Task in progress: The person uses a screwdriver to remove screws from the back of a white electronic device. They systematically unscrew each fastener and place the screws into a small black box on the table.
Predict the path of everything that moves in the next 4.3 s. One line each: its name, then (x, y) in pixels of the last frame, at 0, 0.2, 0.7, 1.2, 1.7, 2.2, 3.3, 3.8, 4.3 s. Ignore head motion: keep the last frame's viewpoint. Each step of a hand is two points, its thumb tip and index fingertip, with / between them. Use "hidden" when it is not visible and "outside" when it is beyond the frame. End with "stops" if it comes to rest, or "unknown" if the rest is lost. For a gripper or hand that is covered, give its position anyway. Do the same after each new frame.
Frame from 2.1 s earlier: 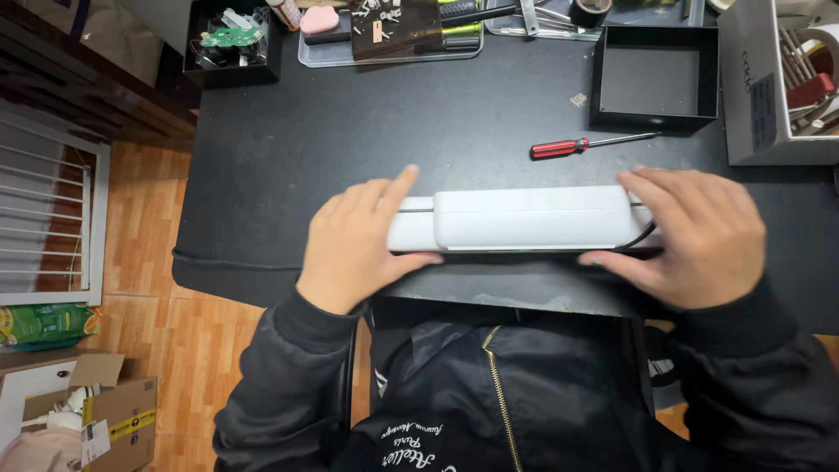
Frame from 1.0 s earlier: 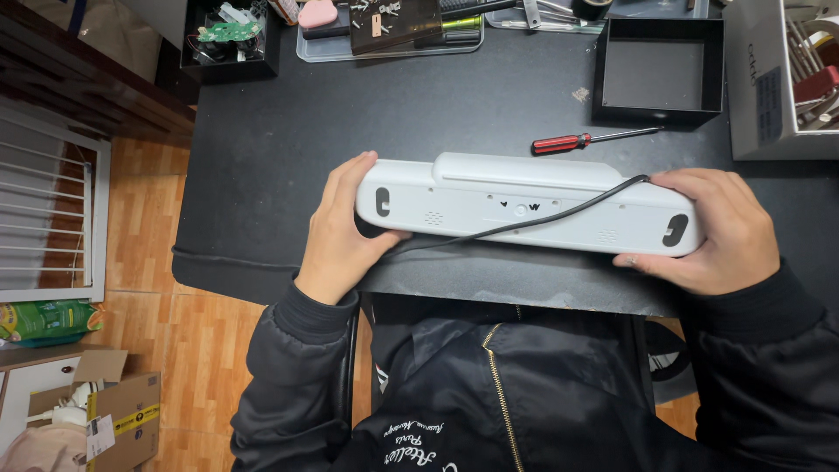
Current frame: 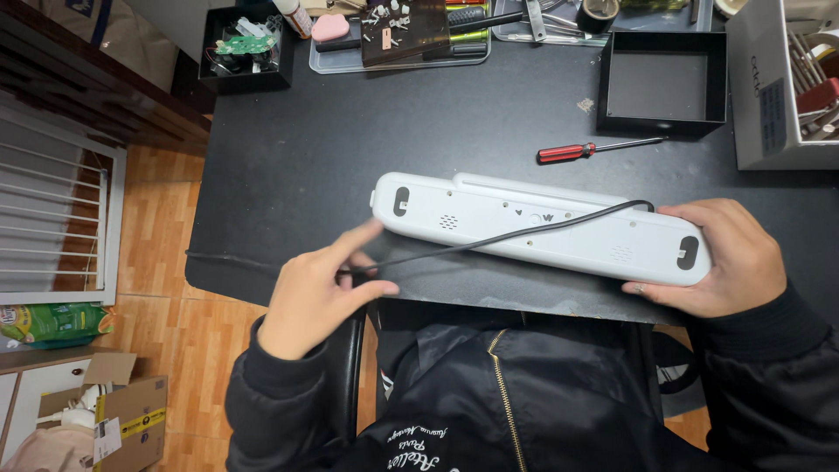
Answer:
white electronic device: (537, 227) (535, 240) (533, 252) (528, 251) (531, 221) (534, 220) (507, 219) (505, 217) (531, 216)
black power cable: (419, 257) (418, 222) (413, 193) (426, 190) stops
shallow open black box: (662, 83) (662, 83) (662, 83) (662, 83) (662, 83) (662, 83) (627, 84) (633, 69) (633, 69)
left hand: (393, 289)/(382, 223) (361, 231)/(363, 221) (388, 187)/(387, 179) (418, 247)/(412, 221) (444, 269)/(419, 206) (449, 267)/(419, 207) (415, 258)/(394, 202) (415, 256)/(392, 201) (437, 263)/(413, 204)
right hand: (622, 288)/(664, 214) (625, 295)/(657, 220) (627, 301)/(651, 228) (625, 299)/(648, 222) (640, 267)/(646, 168) (624, 120)/(613, 95) (605, 115)/(603, 112) (619, 114)/(603, 108) (684, 83)/(667, 70)

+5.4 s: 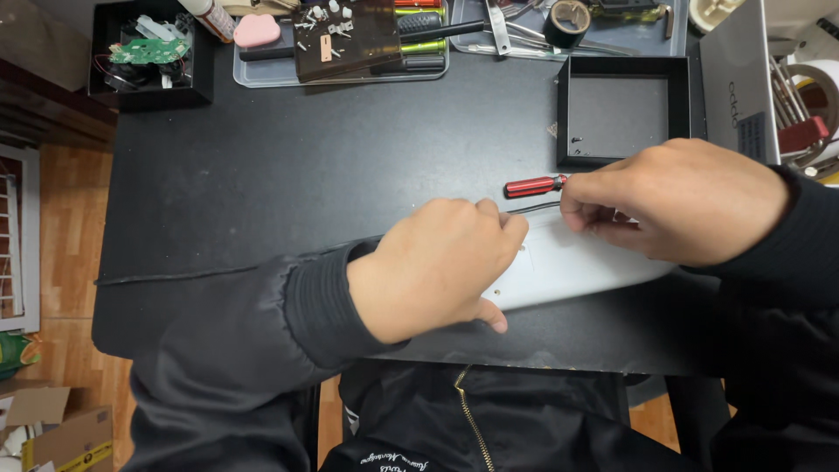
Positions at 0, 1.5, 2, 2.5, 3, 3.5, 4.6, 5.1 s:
red-handled screwdriver: (553, 184) (550, 182) (681, 178) (660, 190) (643, 200) (632, 215) (635, 241) (630, 236)
right hand: (606, 230)/(589, 224) (551, 188)/(523, 170) (684, 181)/(683, 171) (661, 187)/(697, 167) (673, 193)/(685, 188) (610, 221)/(615, 206) (644, 243)/(604, 234) (648, 225)/(600, 212)

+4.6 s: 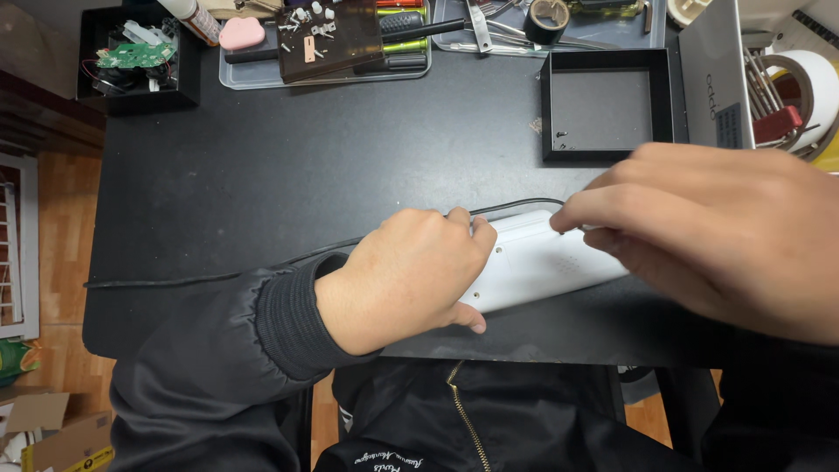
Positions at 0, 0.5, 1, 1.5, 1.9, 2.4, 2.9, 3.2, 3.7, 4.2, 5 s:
red-handled screwdriver: (589, 228) (587, 224) (589, 223) (587, 224) (592, 233) (591, 238) (602, 224) (609, 221) (669, 156) (694, 132) (721, 105)
left hand: (480, 333)/(465, 238) (480, 334)/(470, 229) (479, 334)/(466, 235) (478, 335)/(467, 232) (478, 334)/(463, 240) (478, 334)/(458, 248) (478, 334)/(458, 249) (479, 333)/(459, 246) (479, 334)/(454, 252) (488, 344)/(459, 264) (492, 337)/(462, 257)
right hand: (599, 230)/(563, 223) (606, 214)/(558, 202) (618, 206)/(568, 204) (613, 217)/(563, 206) (608, 226)/(576, 212) (607, 230)/(555, 221) (604, 212)/(583, 217) (590, 223)/(606, 212) (630, 186)/(665, 123) (664, 51)/(630, 47) (565, 128)/(564, 137)

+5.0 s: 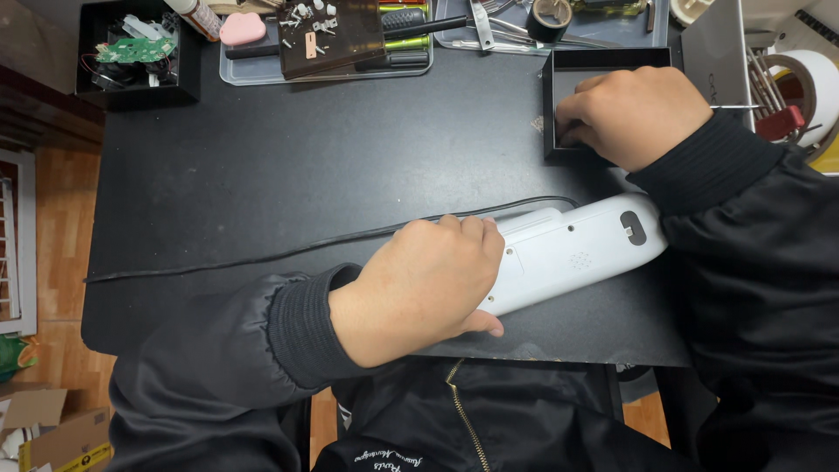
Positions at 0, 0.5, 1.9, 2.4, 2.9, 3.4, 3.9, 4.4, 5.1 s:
red-handled screwdriver: (728, 106) (750, 117) (669, 177) (668, 173) (672, 174) (626, 196) (564, 225) (543, 214) (539, 222)
shallow open black box: (607, 102) (607, 105) (587, 115) stops
left hand: (496, 336)/(466, 256) (441, 357)/(464, 220) (445, 348)/(473, 219) stops
right hand: (570, 128)/(568, 137) (573, 139)/(573, 137) (521, 251)/(512, 249) (519, 255)/(518, 251) (521, 250)/(530, 245) (547, 241)/(517, 235) (547, 255)/(562, 210) (522, 248)/(539, 206) (523, 252)/(539, 218)

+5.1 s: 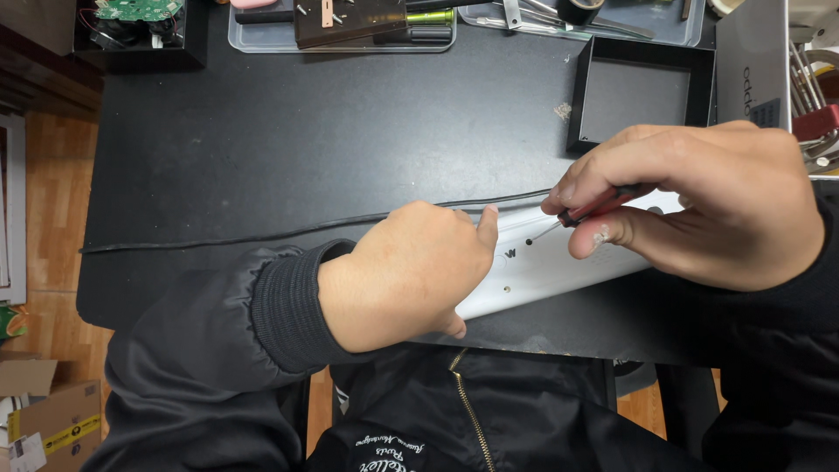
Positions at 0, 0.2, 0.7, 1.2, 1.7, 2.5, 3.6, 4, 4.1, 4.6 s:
red-handled screwdriver: (577, 214) (574, 217) hidden hidden hidden hidden (563, 244) (563, 244) (564, 236) (558, 251)
right hand: (556, 245)/(577, 208) (556, 244)/(576, 212) (572, 270)/(551, 287) (570, 260)/(553, 286) (564, 255)/(555, 281) (550, 253)/(529, 239) (583, 272)/(554, 257) (591, 278)/(550, 263) (591, 270)/(546, 254) (586, 294)/(544, 274)

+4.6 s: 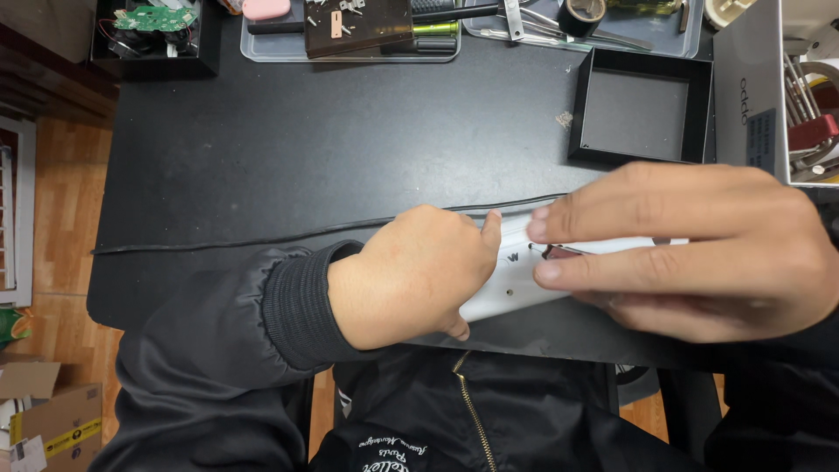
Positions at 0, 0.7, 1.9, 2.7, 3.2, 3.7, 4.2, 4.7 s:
red-handled screwdriver: (556, 252) (564, 250) hidden (580, 253) (596, 252) (667, 187) (718, 141) (757, 105)
shallow open black box: (640, 108) (640, 108) (640, 108) (640, 108) (640, 108) (640, 108) (640, 108) (623, 114)
right hand: (583, 292)/(543, 273) (573, 282)/(545, 268) (585, 261)/(538, 252) (590, 282)/(590, 273) (573, 305)/(585, 259) (775, 17)/(724, 21) (589, 151)/(594, 119) (585, 136)/(588, 129)

